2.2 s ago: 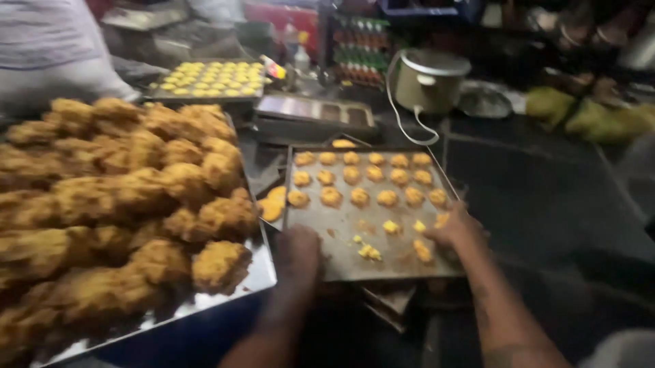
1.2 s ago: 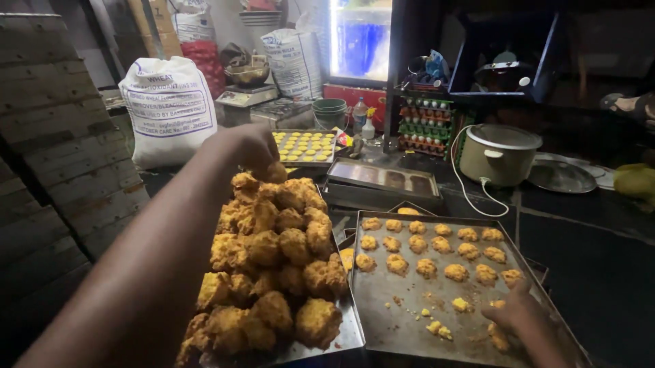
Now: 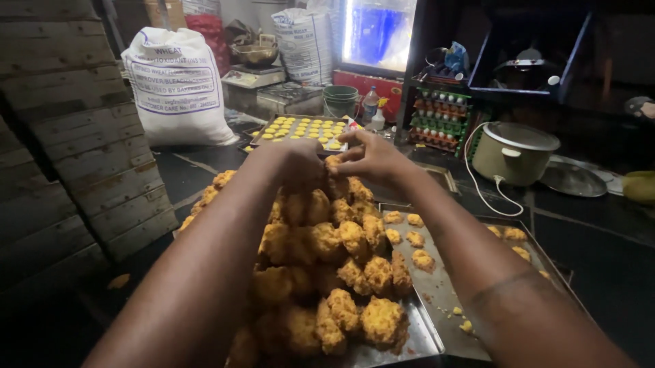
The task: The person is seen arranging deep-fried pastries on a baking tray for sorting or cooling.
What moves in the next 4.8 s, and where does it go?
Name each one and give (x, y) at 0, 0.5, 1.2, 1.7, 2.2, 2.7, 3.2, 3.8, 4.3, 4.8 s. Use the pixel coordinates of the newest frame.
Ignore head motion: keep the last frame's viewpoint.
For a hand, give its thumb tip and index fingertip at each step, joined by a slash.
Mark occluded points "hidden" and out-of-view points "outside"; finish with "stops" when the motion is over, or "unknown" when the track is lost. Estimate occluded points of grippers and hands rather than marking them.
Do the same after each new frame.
left hand: (322, 176)/(314, 178) (370, 128)/(374, 121) (530, 316)/(514, 278) (473, 274)/(474, 265) (470, 265)/(466, 256) (467, 265)/(464, 256) (469, 264)/(464, 256) (466, 264)/(462, 255) (471, 267)/(466, 256) (472, 279)/(469, 263)
right hand: (338, 172)/(340, 140) (416, 176)/(413, 169) (502, 258)/(500, 252) (484, 278)/(485, 268) (487, 278)/(489, 261) (490, 279)/(487, 265) (490, 278)/(488, 265) (493, 280)/(490, 264) stops

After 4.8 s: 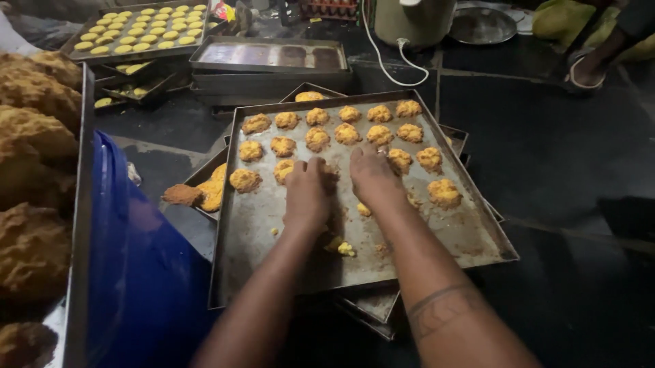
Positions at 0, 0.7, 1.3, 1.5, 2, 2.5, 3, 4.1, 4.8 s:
golden fried pastry: (399, 159) (399, 159) (399, 159) (399, 159) (396, 158) (396, 166) (395, 173) (358, 190) (348, 195)
left hand: (330, 183)/(323, 164) (323, 183)/(321, 168) (327, 189)/(321, 169) (324, 186)/(321, 167) (323, 187)/(320, 169) (326, 186)/(322, 168) (326, 186)/(324, 176) outside outside
right hand: (364, 179)/(360, 159) (342, 179)/(360, 148) (343, 171)/(359, 147) (341, 171)/(359, 149) (389, 155)/(400, 138) (382, 169)/(389, 157) (387, 192)/(394, 161) (331, 208)/(368, 177) (322, 216)/(354, 185)

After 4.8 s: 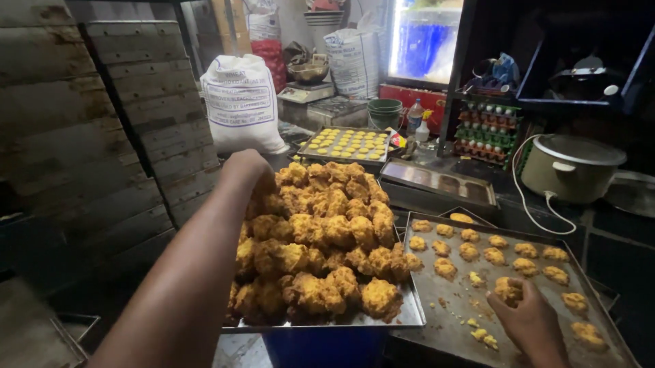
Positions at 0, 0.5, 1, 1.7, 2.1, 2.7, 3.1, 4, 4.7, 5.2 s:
golden fried pastry: hidden (260, 185) (275, 183) (266, 187) (278, 181) hidden hidden hidden hidden hidden
golden fried pastry: (508, 289) (496, 252) (292, 169) (281, 177) (303, 173) hidden hidden hidden hidden hidden
golden fried pastry: (445, 268) (445, 268) (445, 268) (445, 268) (445, 268) (445, 268) (445, 268) (451, 266) (447, 275) (463, 268)
left hand: (273, 187)/(260, 176) (276, 173)/(254, 177) (276, 173)/(259, 170) (271, 178)/(261, 178) (282, 159)/(268, 156) (541, 267)/(535, 262) (460, 292)/(456, 281) (460, 272)/(451, 259) (456, 285)/(449, 277) (445, 293)/(444, 281)
right hand: (489, 295)/(515, 284) (482, 261)/(502, 244) (280, 185)/(292, 161) (276, 183)/(283, 170) (388, 172)/(395, 158) (586, 306)/(584, 301) (573, 318)/(600, 315) (579, 328)/(581, 322) (568, 330)/(584, 313) (516, 324)/(545, 300)

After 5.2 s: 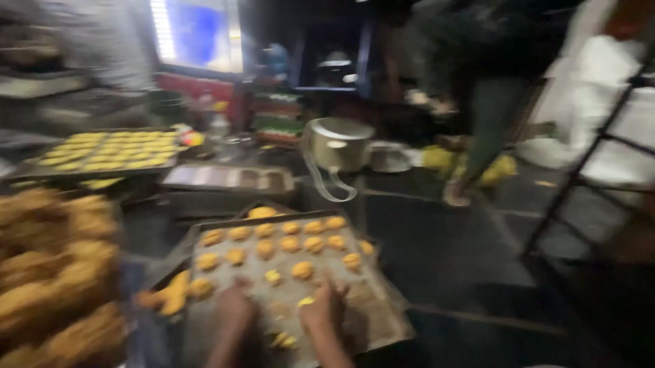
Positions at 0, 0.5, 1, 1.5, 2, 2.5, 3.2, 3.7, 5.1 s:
golden fried pastry: (247, 274) (252, 263) (259, 244) outside outside outside outside hidden hidden
golden fried pastry: hidden (302, 291) (309, 294) (295, 294) (282, 301) outside outside hidden hidden
golden fried pastry: (302, 271) (302, 271) (302, 271) (302, 271) (302, 271) (302, 271) (302, 271) hidden (326, 265)
left hand: (246, 302)/(245, 288) (263, 302)/(246, 279) (260, 245)/(240, 231) outside outside outside outside outside (248, 279)/(242, 273)
right hand: (308, 306)/(326, 272) (294, 282)/(326, 268) (301, 280)/(324, 273) (287, 283)/(319, 279) (278, 288)/(307, 273) outside/(38, 247) outside (196, 224)/(206, 205) (336, 281)/(327, 263)

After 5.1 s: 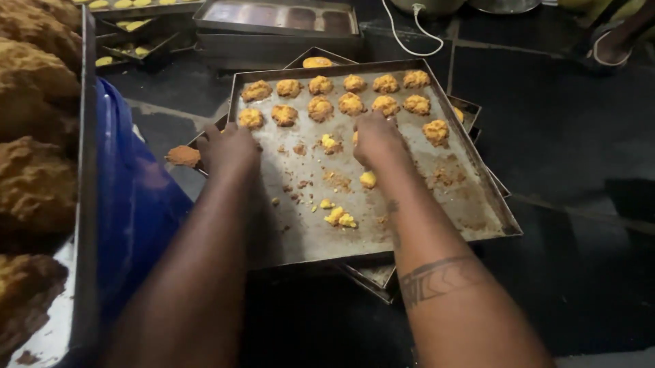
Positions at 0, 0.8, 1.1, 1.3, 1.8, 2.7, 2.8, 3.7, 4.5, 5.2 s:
golden fried pastry: (357, 138) (353, 134) (347, 133) (343, 115) (304, 109) (167, 107) (140, 101) outside hidden hidden
left hand: (250, 148)/(245, 140) (240, 139)/(244, 124) (272, 123)/(274, 112) (298, 103)/(292, 87) (209, 32)/(183, 10) outside outside outside outside (329, 149)/(328, 144)
right hand: (367, 161)/(358, 136) (359, 146)/(352, 124) (348, 149)/(344, 126) (327, 128)/(341, 102) (283, 101)/(296, 88) (95, 123)/(119, 88) (42, 124)/(76, 75) outside (439, 140)/(435, 136) (419, 154)/(441, 127)

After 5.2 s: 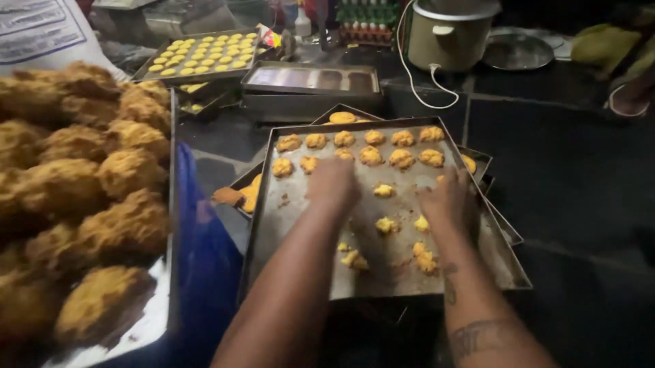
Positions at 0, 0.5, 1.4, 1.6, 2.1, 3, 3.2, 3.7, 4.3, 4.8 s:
golden fried pastry: (309, 165) hidden hidden hidden hidden (62, 135) (65, 122) hidden hidden hidden
golden fried pastry: (441, 180) (437, 185) (421, 168) (416, 162) (390, 213) (339, 206) (332, 203) (261, 137) outside outside
left hand: (347, 183)/(346, 179) (320, 169)/(314, 161) (316, 179)/(304, 166) (351, 176)/(347, 163) (311, 51)/(302, 44) (58, 188)/(69, 133) (63, 176)/(74, 102) (248, 167)/(222, 133) outside outside
right hand: (426, 191)/(446, 168) (432, 189)/(439, 172) (411, 177)/(434, 157) (394, 163)/(427, 149) (357, 209)/(382, 209) (303, 218)/(336, 199) (295, 216)/(329, 196) (196, 192)/(233, 128) (244, 168)/(277, 119) (278, 173)/(302, 146)

